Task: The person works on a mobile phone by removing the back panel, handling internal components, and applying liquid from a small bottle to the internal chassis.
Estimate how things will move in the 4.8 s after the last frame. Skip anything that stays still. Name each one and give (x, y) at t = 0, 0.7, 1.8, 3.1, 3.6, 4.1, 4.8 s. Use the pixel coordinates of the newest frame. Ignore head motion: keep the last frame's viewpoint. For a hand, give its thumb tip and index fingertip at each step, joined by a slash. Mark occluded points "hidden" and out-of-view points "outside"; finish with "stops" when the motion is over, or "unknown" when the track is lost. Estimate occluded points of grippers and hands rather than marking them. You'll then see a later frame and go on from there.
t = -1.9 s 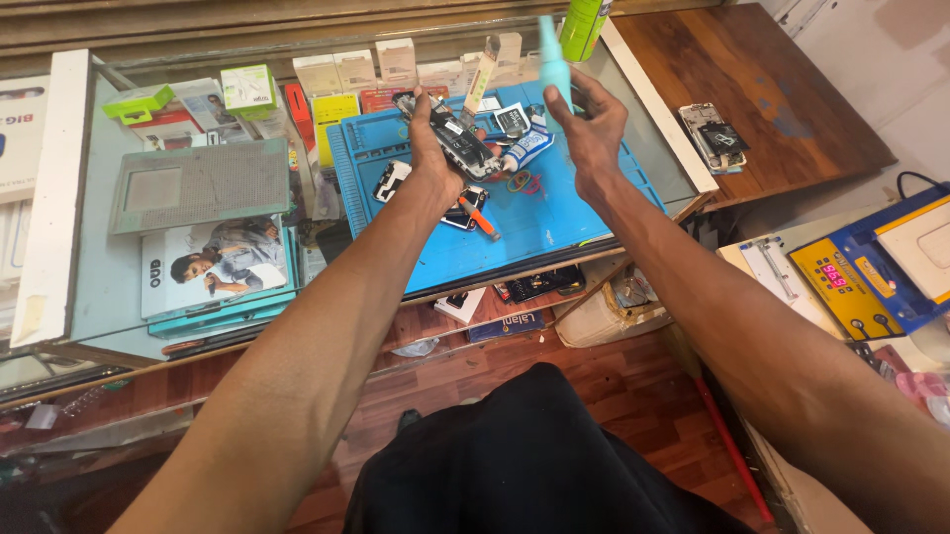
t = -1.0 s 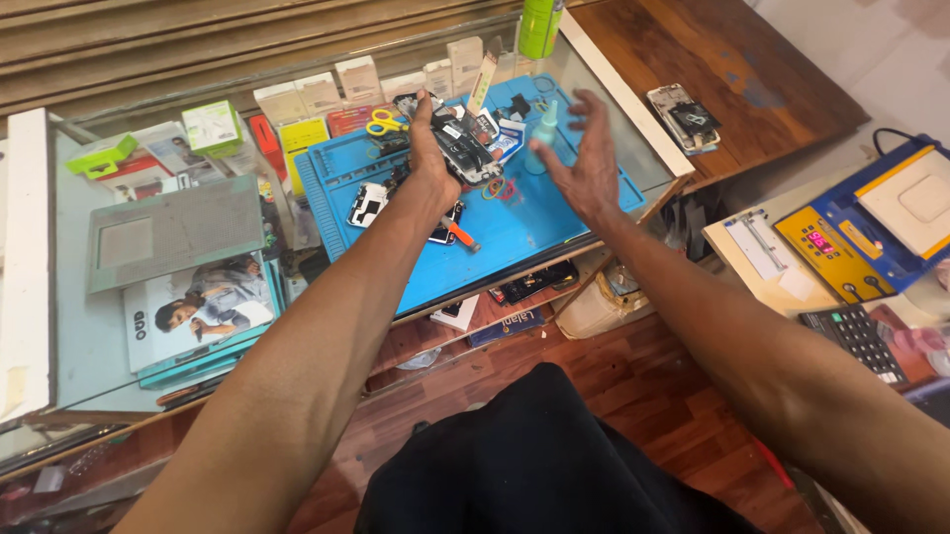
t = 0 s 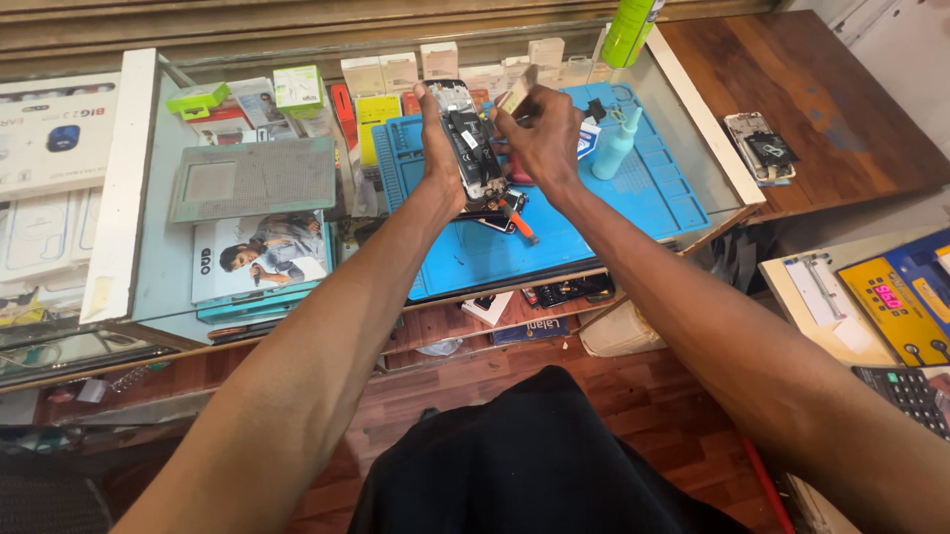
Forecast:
small teal squeeze bottle: (615, 145) (615, 145) (615, 145) (615, 145) (615, 145) (607, 136) (598, 124)
flat metal pry tool: (515, 95) (521, 85) (524, 96) (508, 105) (520, 117) (506, 96) (509, 99)
left hand: (412, 91)/(495, 113) (423, 91)/(504, 105) (402, 95)/(482, 112) (400, 87)/(467, 109) (409, 83)/(475, 115) (413, 92)/(477, 112) (414, 96)/(484, 116)
right hand: (496, 112)/(510, 120) (500, 105)/(527, 106) (493, 113)/(495, 111) (488, 126)/(520, 110) (489, 138)/(497, 139) (567, 108)/(584, 123) (576, 133)/(609, 116)

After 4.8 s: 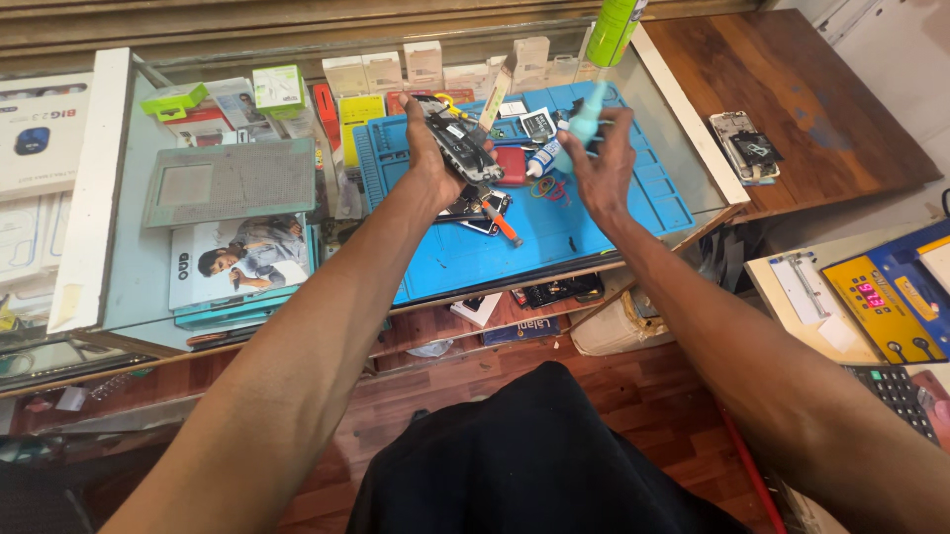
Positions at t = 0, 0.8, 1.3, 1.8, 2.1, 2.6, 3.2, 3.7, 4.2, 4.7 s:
small teal squeeze bottle: (583, 125) (524, 123) (530, 120) (527, 122) (554, 100) (603, 136) stops
flat metal pry tool: (494, 99) (500, 83) (506, 83) (504, 81) (497, 83) (499, 83) (501, 89) (518, 101) (515, 109) (515, 113)
left hand: (399, 97)/(469, 117) (399, 98)/(466, 109) (404, 95)/(471, 107) (403, 94)/(468, 104) (400, 95)/(464, 104) (401, 96)/(464, 108) (399, 93)/(472, 109) (415, 76)/(487, 101) (412, 82)/(476, 99) (412, 90)/(473, 106)
right hand: (562, 134)/(595, 117) (518, 142)/(520, 104) (522, 136)/(524, 101) (519, 139)/(525, 102) (547, 111)/(567, 85) (573, 159)/(613, 131) (561, 105)/(578, 96) (493, 120)/(507, 116) (493, 127)/(519, 131) (494, 129)/(511, 130)

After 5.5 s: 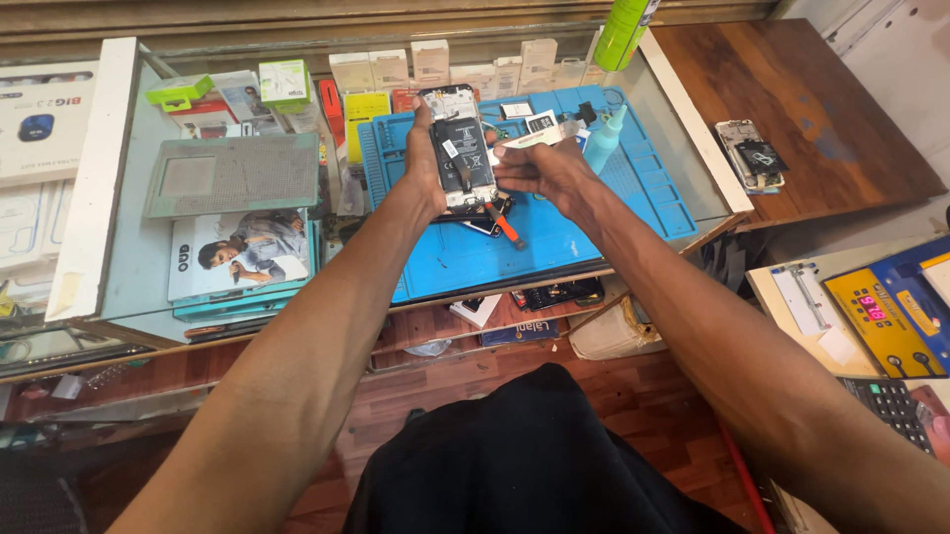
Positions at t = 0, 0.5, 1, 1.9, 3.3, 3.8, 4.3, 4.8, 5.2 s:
opened phone chassis with black battery: (459, 148) (457, 160) (453, 146) (445, 106) (444, 115) (436, 116) (437, 122) stops
flat metal pry tool: (534, 139) (530, 153) (517, 134) (523, 104) (508, 113) (518, 111) (518, 121) stops
left hand: (412, 100)/(479, 118) (416, 109)/(476, 126) (404, 90)/(466, 116) (391, 44)/(460, 66) (390, 57)/(450, 73) (382, 67)/(455, 80) (386, 77)/(460, 88) stops
right hand: (501, 154)/(501, 149) (502, 164)/(492, 163) (481, 154)/(489, 149) (489, 117)/(487, 116) (478, 126)/(486, 122) (488, 129)/(484, 126) (487, 132)/(485, 135) stops

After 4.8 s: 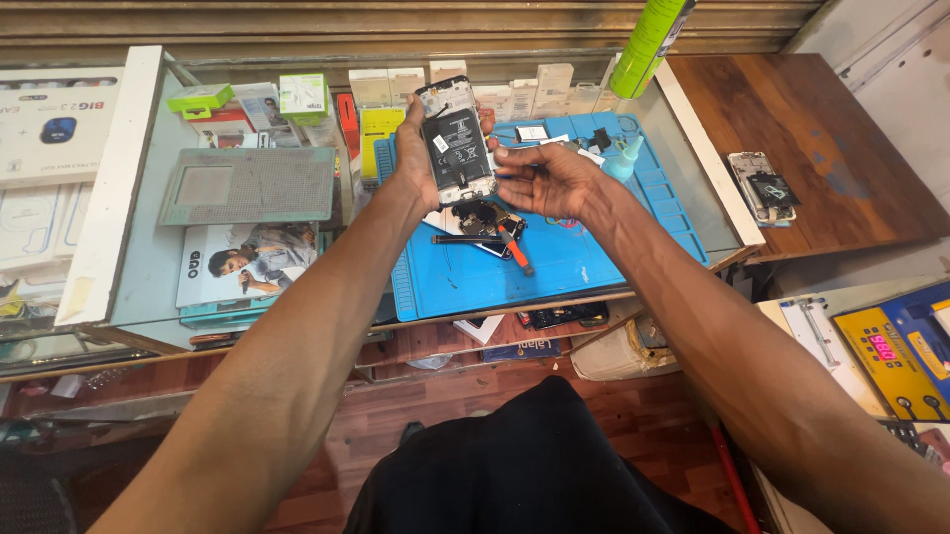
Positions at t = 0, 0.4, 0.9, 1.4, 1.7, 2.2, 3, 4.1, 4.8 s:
opened phone chassis with black battery: (456, 141) (455, 144) (456, 146) (458, 150) (465, 143) (477, 148) (471, 151) (477, 157) (476, 162)
small teal squeeze bottle: (622, 160) (622, 160) (622, 160) (622, 160) (622, 160) (622, 160) (622, 160) (622, 160) (590, 154)
flat metal pry tool: (537, 142) (538, 144) (538, 145) (540, 148) (533, 131) (537, 125) (529, 122) (544, 117) (532, 129)
left hand: (411, 96)/(479, 106) (410, 98)/(483, 110) (413, 103)/(480, 114) (412, 104)/(480, 119) (415, 97)/(482, 117) (434, 89)/(485, 115) (432, 92)/(508, 124) (438, 96)/(507, 137) (433, 115)/(495, 130)
right hand: (503, 154)/(499, 154) (505, 157)/(502, 158) (504, 158)/(498, 155) (503, 166)/(502, 160) (497, 150)/(534, 130) (503, 141)/(536, 147) (507, 120)/(504, 130) (505, 135)/(506, 131) (554, 131)/(560, 129)

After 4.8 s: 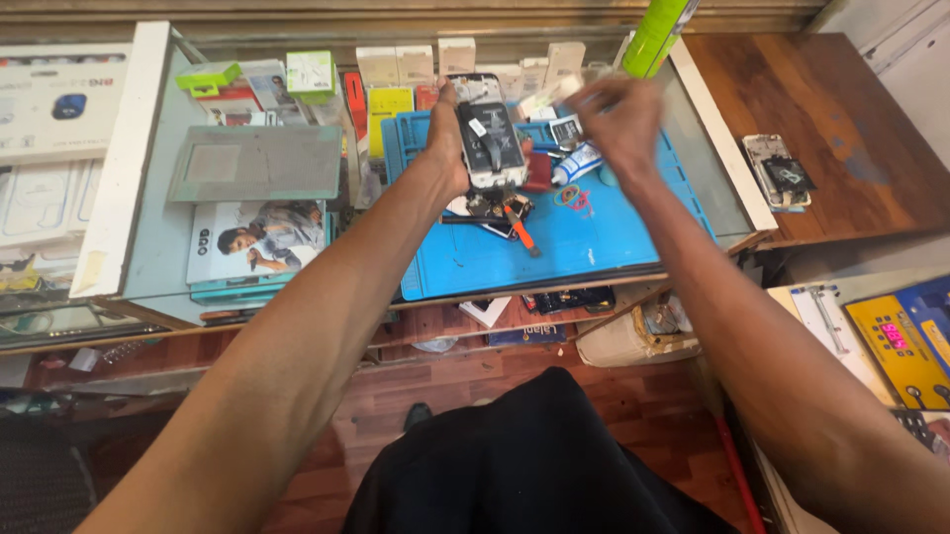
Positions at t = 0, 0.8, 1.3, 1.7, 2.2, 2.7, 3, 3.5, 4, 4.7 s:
small teal squeeze bottle: (612, 123) (575, 112) (546, 102) (550, 95) (583, 71) (566, 81) (549, 82) (563, 71) (620, 107) (623, 128)
flat metal pry tool: (546, 98) (537, 98) (534, 91) (536, 86) (526, 83) (536, 66) (533, 72) (537, 68) (540, 74) (544, 84)
left hand: (444, 80)/(507, 98) (427, 102)/(493, 109) (418, 99)/(488, 106) (421, 96)/(491, 103) (416, 86)/(496, 93) (413, 84)/(493, 85) (414, 84)/(495, 90) (414, 82)/(493, 84) (420, 77)/(499, 81) (430, 81)/(507, 93)
right hand: (570, 100)/(577, 97) (557, 131)/(573, 94) (547, 125)/(547, 89) (547, 119)/(549, 80) (573, 91)/(585, 60) (554, 107)/(568, 67) (548, 107)/(550, 65) (555, 95)/(566, 51) (594, 123)/(624, 103) (589, 151)/(630, 120)

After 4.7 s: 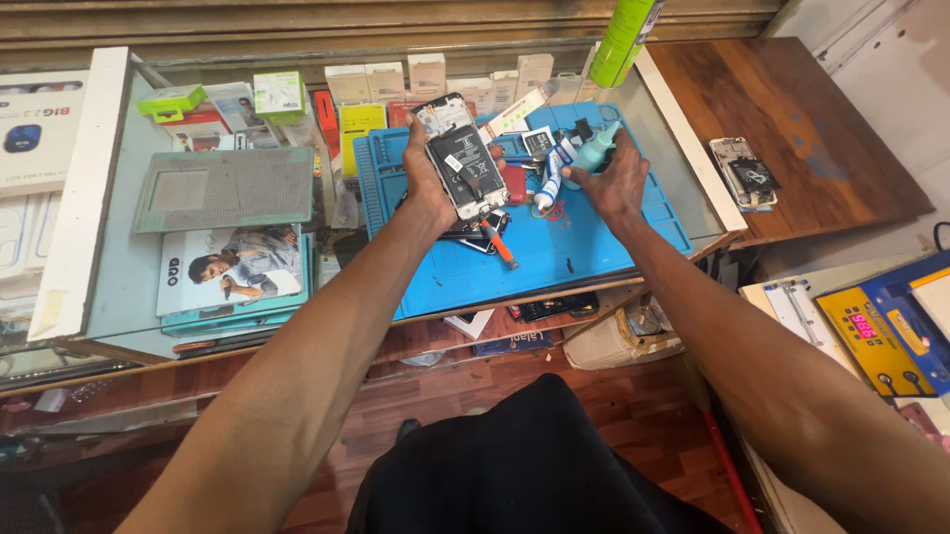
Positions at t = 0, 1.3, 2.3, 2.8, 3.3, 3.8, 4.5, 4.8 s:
flat metal pry tool: (515, 113) (529, 115) (524, 124) (518, 121) (521, 129) (517, 143) (529, 154) (527, 159)
left hand: (403, 115)/(480, 123) (409, 114)/(491, 127) (410, 110)/(482, 119) (413, 115)/(492, 141) (423, 114)/(492, 142) (401, 100)/(464, 115) (396, 112)/(463, 123) (398, 110)/(463, 115)
right hand: (563, 173)/(600, 142) (495, 131)/(502, 127) (496, 132)/(493, 134) (486, 138)/(496, 134) (493, 146)/(504, 146) (489, 164)/(496, 156) (493, 171)/(495, 168) (495, 170)/(494, 172)

